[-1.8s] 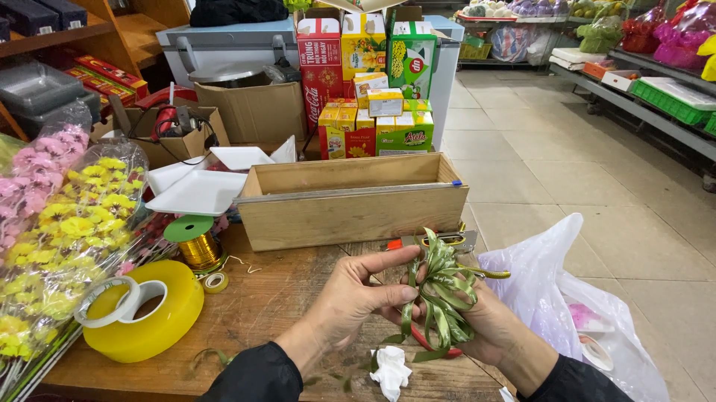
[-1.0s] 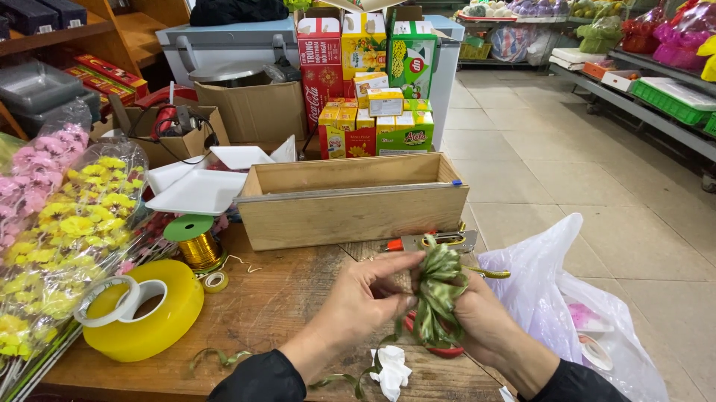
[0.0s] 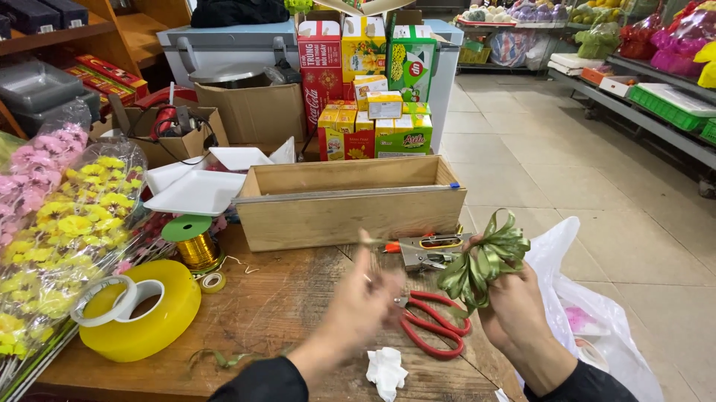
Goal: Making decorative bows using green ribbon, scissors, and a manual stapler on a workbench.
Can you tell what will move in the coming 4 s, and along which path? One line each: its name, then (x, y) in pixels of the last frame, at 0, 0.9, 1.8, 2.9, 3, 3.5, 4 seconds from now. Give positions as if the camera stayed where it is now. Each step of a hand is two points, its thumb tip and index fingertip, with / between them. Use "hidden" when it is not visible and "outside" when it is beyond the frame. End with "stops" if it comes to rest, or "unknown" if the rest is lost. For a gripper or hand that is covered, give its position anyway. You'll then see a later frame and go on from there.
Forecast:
green ribbon bow: (486, 261) (459, 281) (441, 291) (432, 308) (438, 303) (476, 283) (490, 276)
left hand: (402, 273)/(362, 230) (385, 266)/(380, 250) (412, 295)/(417, 257) (406, 279)/(419, 273) (405, 286)/(418, 275) (382, 274)/(393, 259) (387, 270)/(408, 237)
right hand: (475, 256)/(476, 240) (437, 276)/(436, 265) (422, 281)/(417, 275) (426, 312)/(417, 290) (431, 307)/(422, 291) (461, 277)/(453, 270) (486, 263)/(470, 263)

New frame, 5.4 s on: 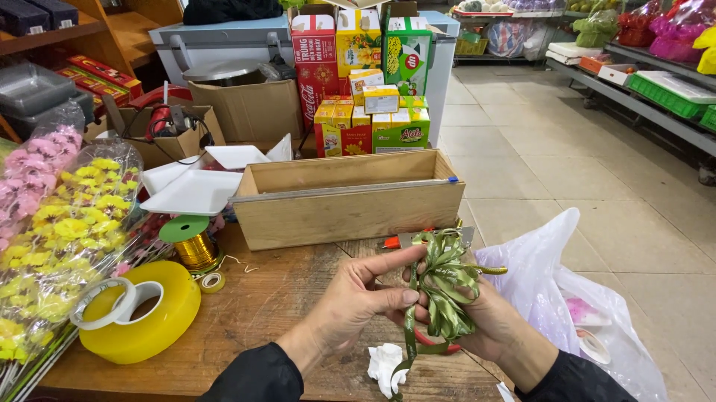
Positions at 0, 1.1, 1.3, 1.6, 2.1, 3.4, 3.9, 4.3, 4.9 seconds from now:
green ribbon bow: (445, 285) (438, 287) (460, 265) (473, 252) (479, 266) (472, 262) (459, 264) (434, 276) (424, 280)
left hand: (417, 298)/(423, 248) (400, 297)/(425, 250) (387, 278)/(395, 252) (425, 357)/(458, 302) (357, 239)/(369, 235) (338, 234)/(349, 231) (366, 270)/(370, 280) (420, 281)/(416, 264) (400, 298)/(406, 276)
right hand: (434, 277)/(415, 276) (424, 279)/(418, 255) (448, 259)/(446, 244) (463, 244)/(462, 234) (469, 259)/(465, 252) (465, 256)/(458, 246) (454, 254)/(448, 249) (416, 278)/(409, 256) (413, 285)/(419, 281)

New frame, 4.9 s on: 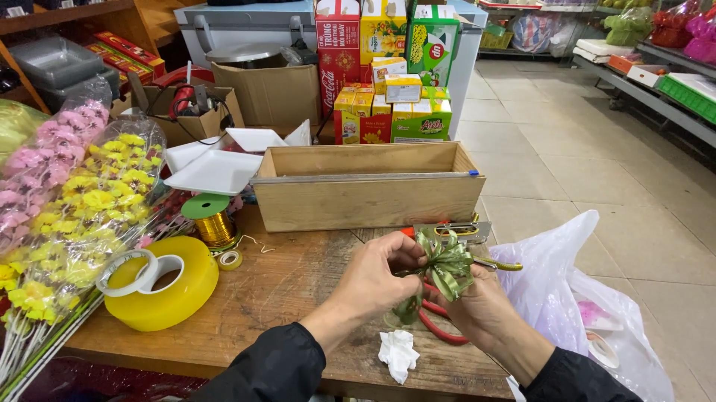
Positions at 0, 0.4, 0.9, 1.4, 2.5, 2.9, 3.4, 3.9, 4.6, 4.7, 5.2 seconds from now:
green ribbon bow: (441, 268) (439, 265) (436, 266) (441, 260) (359, 238) (369, 245) (395, 245) (360, 235) (346, 261) (355, 268) (366, 265)
red-handled scissors: (434, 316) (434, 316) (434, 316) (434, 316) (438, 294) (427, 312) (411, 314) (416, 292) (429, 299) stops
short green ribbon strip: hidden hidden hidden hidden hidden hidden hidden (354, 326) (347, 310) (356, 299) (396, 267)
left hand: (417, 283)/(424, 262) (415, 277)/(424, 263) (429, 283)/(426, 262) (423, 268)/(422, 260) (358, 235)/(354, 230) (366, 246)/(365, 246) (388, 254)/(387, 254) (357, 237)/(356, 229) (349, 264)/(348, 254) (360, 270)/(358, 262) (369, 266)/(363, 261)
right hand: (428, 272)/(434, 270) (427, 273)/(426, 253) (432, 286)/(431, 269) (431, 271)/(432, 254) (461, 313)/(463, 291) (435, 326)/(429, 290) (406, 337)/(414, 289) (426, 314)/(442, 284) (370, 320)/(367, 317) (375, 305)/(369, 308) (398, 277)/(402, 265)

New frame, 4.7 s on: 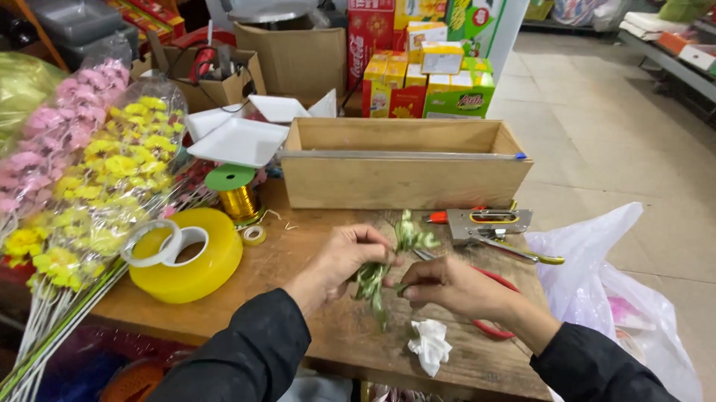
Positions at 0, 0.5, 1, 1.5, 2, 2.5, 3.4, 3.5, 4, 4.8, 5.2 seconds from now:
green ribbon bow: (392, 255) (403, 253) (401, 246) (428, 246) (453, 238) (463, 246) (445, 271) (440, 278) (425, 288) (445, 336) (461, 341)
short green ribbon strip: (397, 290) (447, 260) (449, 258) (418, 258) (511, 326) (503, 326) (443, 244) (476, 256) (455, 266) (484, 292) (523, 272)
left hand: (397, 257)/(395, 248) (407, 254)/(401, 248) (406, 248)/(400, 238) (427, 236)/(422, 233) (444, 247)/(444, 242) (454, 249)/(452, 250) (448, 237)/(450, 239) (455, 246)/(451, 243) (445, 255)/(437, 255) (476, 301)/(464, 303) (485, 311)/(475, 306)
right hand: (409, 294)/(402, 296) (437, 267)/(442, 255) (455, 261)/(454, 260) (440, 246)/(440, 249) (448, 252)/(462, 249) (457, 254)/(468, 259) (480, 258)/(466, 250) (484, 264)/(470, 260) (474, 271)/(448, 268) (484, 298)/(473, 300) (498, 267)/(498, 262)

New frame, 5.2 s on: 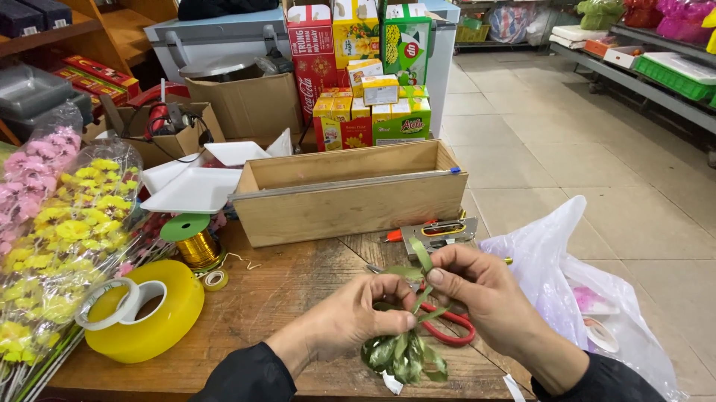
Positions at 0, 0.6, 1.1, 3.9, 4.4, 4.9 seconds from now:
short green ribbon strip: (421, 279) (410, 293) (416, 324) (474, 342) (442, 335) (415, 329)
left hand: (417, 320)/(409, 316) (407, 321)/(402, 310) (405, 331)/(402, 323) unknown
right hand: (430, 276)/(430, 272) (435, 305)/(429, 303) (419, 312)/(413, 310) (493, 344)/(472, 331) unknown

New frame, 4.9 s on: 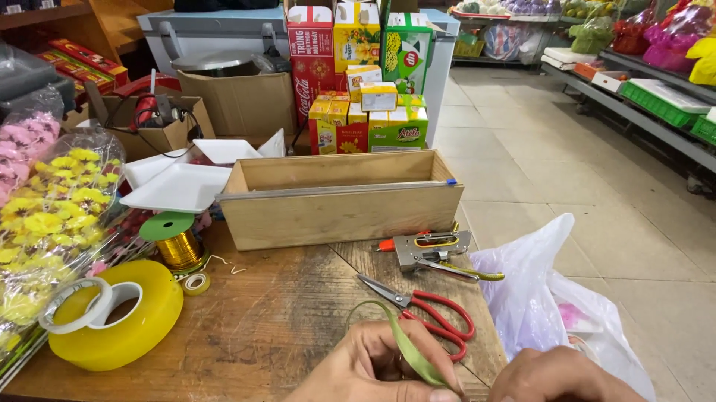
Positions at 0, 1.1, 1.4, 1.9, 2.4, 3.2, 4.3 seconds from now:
green ribbon bow: hidden hidden hidden hidden hidden (401, 315) (406, 291)
short green ribbon strip: (412, 352) (451, 380) (443, 382) (458, 348) (450, 398) (456, 327) hidden
left hand: (444, 397)/(447, 380) outside outside (434, 379)/outside outside (401, 325)/(397, 307) (397, 303)/(378, 256)
right hand: outside (483, 326)/(463, 323) (454, 333)/(438, 335) (537, 345)/(518, 355) (499, 378)/(482, 387) (441, 338)/(440, 299) (410, 295)/(405, 281)

